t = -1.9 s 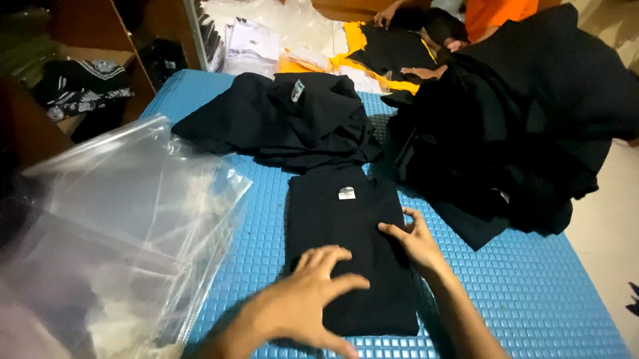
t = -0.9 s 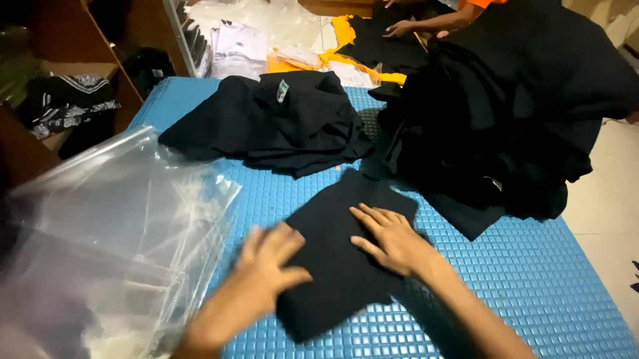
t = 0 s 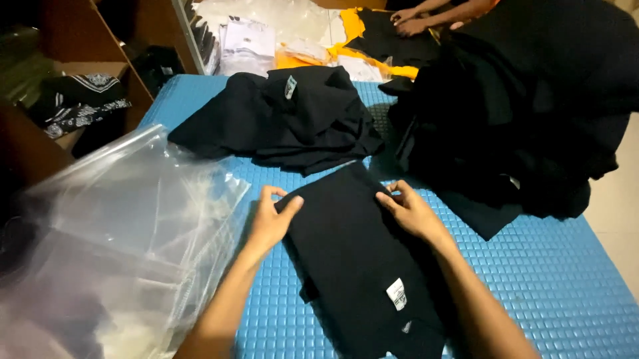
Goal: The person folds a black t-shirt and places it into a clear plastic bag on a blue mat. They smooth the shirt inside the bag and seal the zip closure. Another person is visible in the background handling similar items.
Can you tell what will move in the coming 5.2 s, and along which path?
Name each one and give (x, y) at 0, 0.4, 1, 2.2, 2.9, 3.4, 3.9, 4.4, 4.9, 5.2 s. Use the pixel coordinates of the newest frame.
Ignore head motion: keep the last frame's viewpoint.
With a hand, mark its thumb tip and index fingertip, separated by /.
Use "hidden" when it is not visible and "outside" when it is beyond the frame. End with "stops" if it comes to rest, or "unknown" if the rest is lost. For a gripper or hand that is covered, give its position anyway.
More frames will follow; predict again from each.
folded black t-shirt with white label: (361, 259) (375, 258) (373, 253) (352, 236) (366, 233) (391, 215) (384, 221) (389, 218) (393, 222) (422, 188)
folded black t-shirt with square logo: (411, 341) (416, 340) (407, 332) (377, 263) stops
clear plastic bag: hidden hidden hidden hidden hidden hidden (113, 274) (120, 284) (126, 163) (186, 123)
left hand: (300, 200)/(286, 195) (323, 217)/(312, 199) (340, 250)/(322, 209) (316, 232)/(315, 210) (273, 224)/(286, 203) (298, 234)/(299, 223) (118, 311)/(135, 263) (94, 312)/(111, 273) outside outside
right hand: (378, 196)/(383, 195) (399, 210)/(406, 200) (388, 221)/(387, 197) (367, 203)/(365, 190) (362, 214)/(369, 186) (401, 221)/(382, 184) (402, 243)/(390, 204) (413, 248)/(395, 204) (416, 244)/(401, 206) (439, 228)/(437, 186)

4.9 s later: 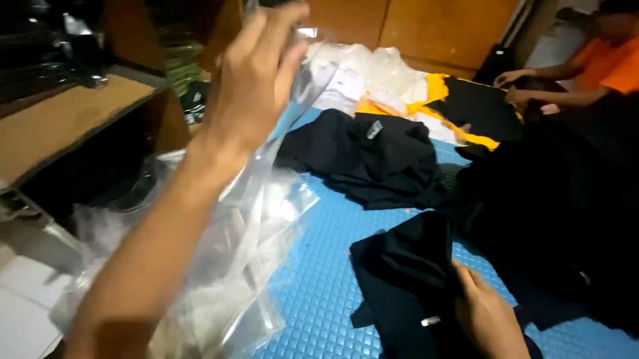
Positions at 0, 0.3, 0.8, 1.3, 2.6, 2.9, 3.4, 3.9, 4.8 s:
folded black t-shirt with white label: (439, 271) (477, 246) (472, 254) (466, 255) (486, 246) (509, 269) (502, 263) (498, 259) (517, 257)
clear plastic bag: (270, 150) (306, 134) (323, 215) (311, 199) (350, 193) (335, 217) (359, 221) (364, 212) (343, 222)
left hand: (303, 46)/(304, 12) outside (306, 190)/(286, 159) (247, 258)/(281, 224) (320, 192)/(340, 193) (332, 229)/(354, 226) (404, 272)/(401, 244) (381, 254)/(391, 246) (428, 323)/(387, 271)
right hand: (458, 299)/(451, 258) (486, 290)/(493, 248) (487, 299)/(485, 249) (481, 295)/(480, 251) (497, 292)/(498, 251) (517, 291)/(522, 258) (510, 287)/(513, 254) (501, 286)/(509, 255) (519, 290)/(526, 260)

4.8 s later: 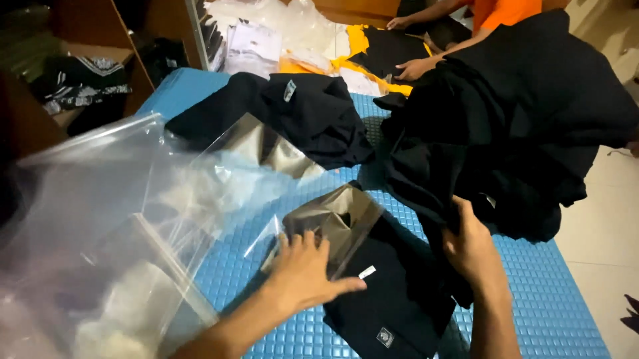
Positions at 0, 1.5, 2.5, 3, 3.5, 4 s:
folded black t-shirt with white label: (439, 199) (430, 209) (428, 215) (376, 270) (369, 264) (367, 279)
clear plastic bag: (270, 199) (298, 142) (272, 216) (249, 211) (241, 207) (266, 221)
left hand: (367, 282)/(326, 239) (267, 121)/(276, 133) (305, 297)/(287, 277) (317, 286)/(301, 254) (305, 279)/(296, 281) (332, 293)/(329, 288)
right hand: (444, 229)/(447, 200) (439, 245)/(442, 206) (436, 244)/(439, 208) (414, 290)/(381, 256) (386, 273)/(361, 247) (378, 301)/(356, 264)

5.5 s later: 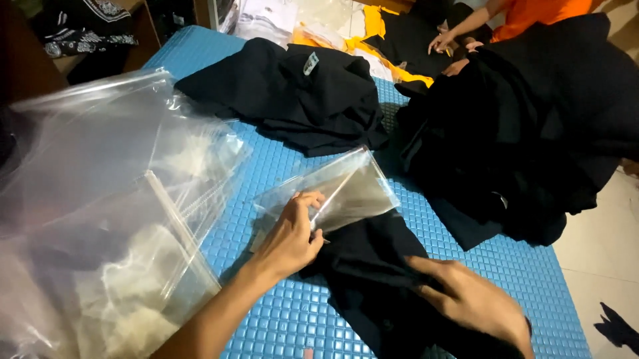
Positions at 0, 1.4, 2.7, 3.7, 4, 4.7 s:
folded black t-shirt with white label: (389, 267) (389, 251) (377, 240) (374, 246) (371, 246) (354, 253)
clear plastic bag: (327, 197) (319, 195) (349, 187) (348, 190) (348, 198) (342, 197)
left hand: (319, 233)/(319, 202) (348, 233)/(365, 212) (336, 237)/(370, 214) (323, 215)/(359, 201) (302, 228)/(335, 192) (310, 226)/(333, 201)
right hand: (418, 290)/(403, 260) (390, 257)/(385, 222) (381, 228)/(398, 191) (372, 226)/(369, 207) (356, 225)/(359, 202) (332, 218)/(331, 183)

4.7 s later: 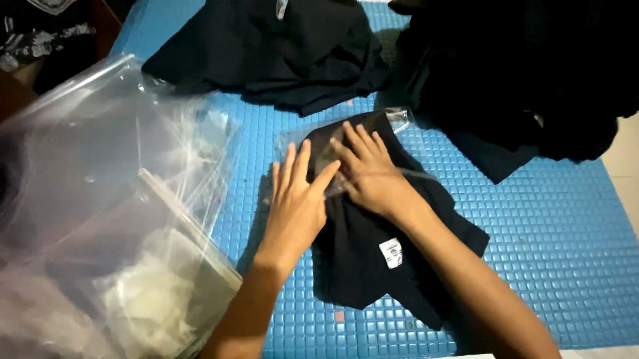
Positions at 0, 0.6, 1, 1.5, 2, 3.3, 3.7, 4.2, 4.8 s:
folded black t-shirt with white label: (369, 211) (363, 201) (367, 205) (364, 202) (369, 218) (401, 220) (408, 223) (402, 221) (397, 223)
folded black t-shirt with square logo: (419, 294) (419, 294) (419, 294) (419, 294) (419, 294) (419, 294) (419, 294) (320, 225) (275, 212)
clear plastic bag: (344, 155) (351, 151) (346, 150) (346, 154) (349, 165) (395, 143) (403, 148) (400, 142) (394, 149)
left hand: (315, 194)/(334, 163) (316, 215)/(358, 174) (340, 206)/(362, 152) (330, 193)/(356, 164) (323, 202)/(302, 161) (332, 210)/(334, 177) (325, 174)/(311, 154) (270, 182)/(267, 168) (224, 159)/(180, 120)
right hand: (340, 179)/(331, 141) (353, 147)/(347, 114) (342, 153)/(345, 125) (335, 151)/(340, 119) (348, 160)/(362, 129) (391, 182)/(414, 125) (402, 189)/(422, 131) (401, 188)/(414, 132) (382, 176)/(402, 146)

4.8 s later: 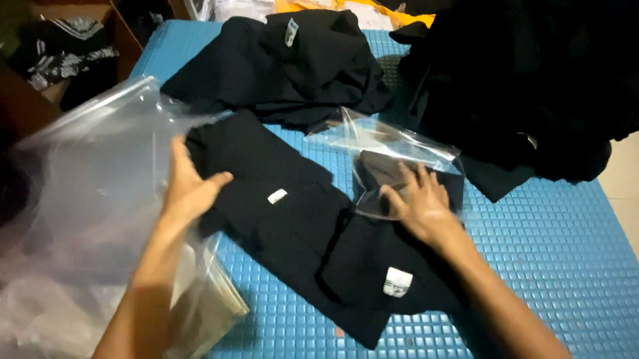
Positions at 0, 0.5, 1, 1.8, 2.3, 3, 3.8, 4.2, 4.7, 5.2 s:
folded black t-shirt with white label: (397, 239) (404, 242) (399, 241) (394, 261) (378, 233) (365, 206) (373, 205) (371, 205) (365, 194) (385, 229)
folded black t-shirt with square logo: (280, 224) (164, 215) (156, 216) stops
clear plastic bag: (394, 168) (394, 171) (393, 162) (380, 173) (371, 167) (345, 168) (356, 166) (354, 165) (353, 165) (383, 184)
left hand: (232, 174)/(194, 138) (115, 194)/(34, 160) (367, 219)/(382, 198) (344, 221)/(353, 203) (346, 209)/(357, 192) (324, 208)/(329, 181) (339, 229)/(358, 197) (357, 200)/(371, 182) (365, 213)/(376, 196) (377, 240)/(399, 221)
right hand: (382, 193)/(402, 165) (382, 211)/(383, 170) (382, 198)/(390, 163) (382, 223)/(369, 188) (392, 200)/(384, 154) (351, 180)/(337, 144) (360, 193)/(357, 139) (360, 176)/(358, 142) (360, 151)/(348, 128) (393, 196)/(387, 153)

